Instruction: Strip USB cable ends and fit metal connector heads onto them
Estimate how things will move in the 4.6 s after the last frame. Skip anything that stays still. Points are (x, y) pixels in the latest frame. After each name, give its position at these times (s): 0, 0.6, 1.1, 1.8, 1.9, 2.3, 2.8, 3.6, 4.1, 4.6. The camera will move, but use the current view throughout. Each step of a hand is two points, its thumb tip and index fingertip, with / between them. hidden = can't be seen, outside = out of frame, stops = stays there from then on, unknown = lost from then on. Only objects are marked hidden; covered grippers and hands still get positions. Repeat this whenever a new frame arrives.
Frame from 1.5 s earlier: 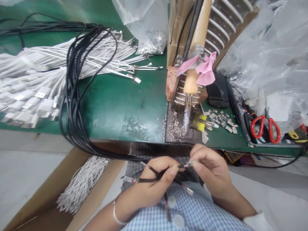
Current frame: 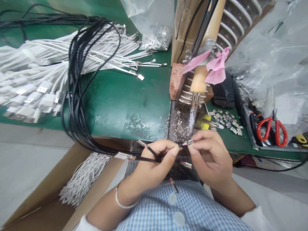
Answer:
left hand: (177, 148)/(180, 155) (177, 149)/(179, 156) (177, 150)/(179, 157) (177, 156)/(178, 164) (177, 157)/(178, 166) (179, 159)/(180, 168) (181, 162)/(182, 172) (180, 162)/(182, 174) (181, 164)/(184, 173) (179, 164)/(184, 172)
right hand: (191, 148)/(190, 151) (192, 150)/(191, 152) (192, 150)/(192, 152) (194, 154)/(194, 157) (195, 155)/(194, 157) (194, 155)/(194, 158) (194, 158)/(194, 160) (194, 159)/(193, 163) (199, 161)/(199, 164) (199, 163)/(199, 167)

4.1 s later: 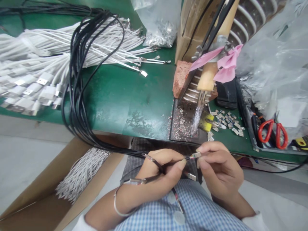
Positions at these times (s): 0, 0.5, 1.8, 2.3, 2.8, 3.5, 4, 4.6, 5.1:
left hand: (183, 162)/(186, 171) (181, 162)/(186, 170) (181, 161)/(182, 177) (180, 163)/(182, 170) (181, 153)/(179, 162) (182, 145)/(180, 152) (182, 145)/(179, 151) (181, 148)/(179, 157) (182, 146)/(180, 153)
right hand: (201, 160)/(201, 163) (201, 162)/(202, 166) (201, 158)/(207, 162) (200, 159)/(206, 163) (198, 155)/(200, 156) (195, 148)/(195, 150) (195, 148)/(195, 150) (195, 151)/(195, 153) (194, 147)/(194, 149)

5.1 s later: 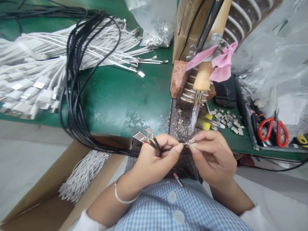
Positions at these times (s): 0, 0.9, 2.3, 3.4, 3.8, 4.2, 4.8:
left hand: (180, 147)/(178, 154) (181, 149)/(178, 158) (191, 183)/(190, 188) (185, 171)/(191, 177) (182, 167)/(188, 177) (181, 166)/(187, 178) (181, 169)/(188, 172)
right hand: (192, 148)/(192, 150) (195, 151)/(195, 153) (202, 161)/(201, 166) (197, 159)/(196, 161) (197, 159)/(195, 162) (197, 160)/(195, 162) (201, 168)/(202, 169)

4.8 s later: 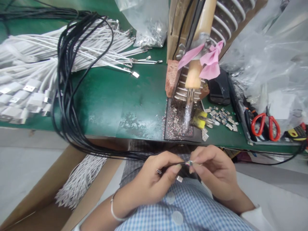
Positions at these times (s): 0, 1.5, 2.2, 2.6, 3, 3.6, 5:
bundle of black USB cables: (66, 106) (65, 107) (64, 107) (60, 111) (62, 114) (61, 117) (64, 108)
yellow sponge in metal clip: (201, 119) (201, 119) (201, 119) (202, 117) (201, 135) (193, 132) (196, 119)
left hand: (177, 167)/(184, 170) (178, 161)/(180, 171) (174, 164)/(176, 167) (171, 168)/(174, 171) (172, 172)/(175, 177) (167, 175)/(171, 179) (175, 146)/(176, 153)
right hand: (196, 165)/(197, 166) (193, 162)/(194, 163) (214, 122)/(218, 118) (213, 122)/(216, 122) (216, 147)/(220, 143) (215, 137)/(208, 131) (190, 152)/(192, 153)

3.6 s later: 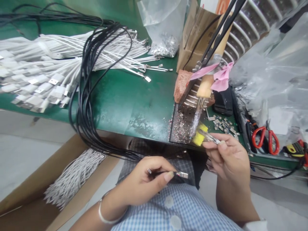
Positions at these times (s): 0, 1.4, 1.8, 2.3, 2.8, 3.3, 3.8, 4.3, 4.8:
bundle of black USB cables: (84, 109) (91, 102) stops
yellow sponge in metal clip: (200, 135) (202, 124) stops
left hand: (171, 175)/(175, 179) (180, 147)/(181, 154) (181, 145)/(182, 153) (181, 144)/(182, 152) (180, 144)/(179, 154) (180, 146)/(181, 155) (179, 146)/(181, 154) (180, 144)/(182, 151) (178, 144)/(182, 150)
right hand: (220, 142)/(213, 136) (194, 155)/(197, 155) (194, 151)/(197, 152) (195, 150)/(197, 151) stops

